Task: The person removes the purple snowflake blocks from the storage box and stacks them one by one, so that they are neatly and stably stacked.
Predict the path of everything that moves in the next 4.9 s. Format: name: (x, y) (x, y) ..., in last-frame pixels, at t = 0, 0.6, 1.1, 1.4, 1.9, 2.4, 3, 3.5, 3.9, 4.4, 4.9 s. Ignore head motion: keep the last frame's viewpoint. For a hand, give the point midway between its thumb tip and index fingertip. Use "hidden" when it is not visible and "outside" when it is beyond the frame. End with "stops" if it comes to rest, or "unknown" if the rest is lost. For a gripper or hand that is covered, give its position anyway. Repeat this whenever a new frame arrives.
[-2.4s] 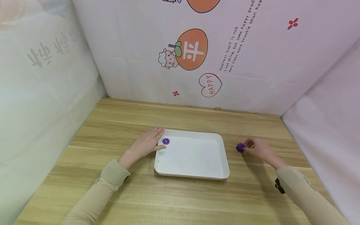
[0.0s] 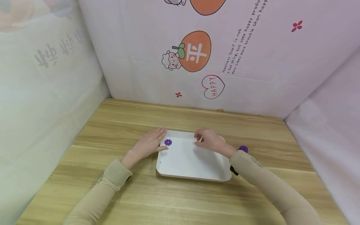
purple snowflake block: (168, 142) (168, 142) (168, 142) (168, 142) (168, 142) (167, 142) (168, 143) (173, 145) (176, 146) (180, 147) (186, 146)
right hand: (199, 141) (188, 143) (179, 143) (176, 143) (174, 143) (172, 143) (173, 144) (177, 146) (180, 148) (184, 149) (191, 147)

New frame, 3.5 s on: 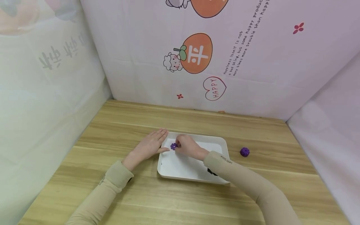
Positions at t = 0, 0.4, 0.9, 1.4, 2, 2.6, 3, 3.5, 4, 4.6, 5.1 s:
purple snowflake block: (174, 146) (177, 147) (181, 149) (187, 147) (200, 142) (213, 142) (221, 142) (230, 143) (240, 143) (246, 147) (245, 149)
right hand: (178, 147) (181, 149) (186, 151) (192, 149) (205, 144) (218, 145) (227, 144) (236, 145) (245, 145) (252, 150) (252, 151)

